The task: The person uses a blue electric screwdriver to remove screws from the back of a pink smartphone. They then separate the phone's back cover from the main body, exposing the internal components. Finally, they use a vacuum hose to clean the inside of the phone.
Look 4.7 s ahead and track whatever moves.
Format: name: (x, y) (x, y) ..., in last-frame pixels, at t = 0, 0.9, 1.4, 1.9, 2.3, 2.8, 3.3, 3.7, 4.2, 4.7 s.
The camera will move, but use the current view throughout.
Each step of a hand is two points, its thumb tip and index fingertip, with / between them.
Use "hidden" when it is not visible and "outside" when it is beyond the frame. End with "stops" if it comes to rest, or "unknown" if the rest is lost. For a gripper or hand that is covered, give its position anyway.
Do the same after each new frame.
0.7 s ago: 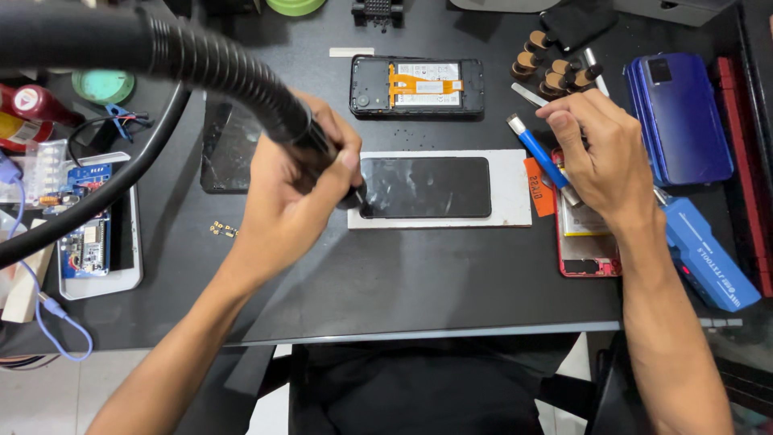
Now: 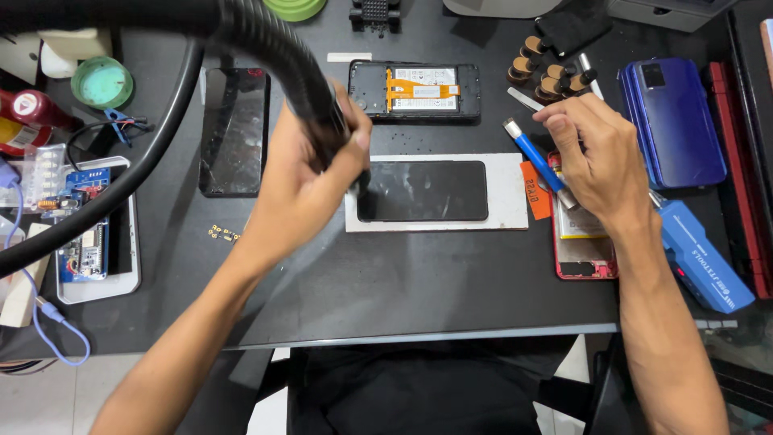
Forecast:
black hot air gun with hose: (324, 127) (484, 144) (561, 122) (507, 79) (413, 84) (300, 79) (373, 79) (511, 84) (538, 144) (397, 158)
thin metal pry blade: (525, 99) (531, 102) (536, 105) (541, 109) (524, 99) (522, 98) (524, 98) (539, 106) (526, 96) (526, 99)
left hand: (364, 143)/(348, 114) (499, 194)/(511, 126) (563, 167)/(580, 72) (525, 114)/(521, 86) (442, 118)/(429, 46) (341, 99)/(320, 76) (414, 102)/(398, 64) (528, 121)/(531, 81) (537, 191)/(563, 123) (432, 192)/(424, 163)
right hand: (551, 110)/(542, 117) (560, 109)/(550, 112) (566, 111)/(570, 118) (569, 106)/(554, 109) (552, 109)/(541, 116) (551, 108)/(537, 118) (555, 108)/(541, 114) (566, 106)/(551, 115) (575, 117)/(564, 116) (563, 107)/(546, 114)

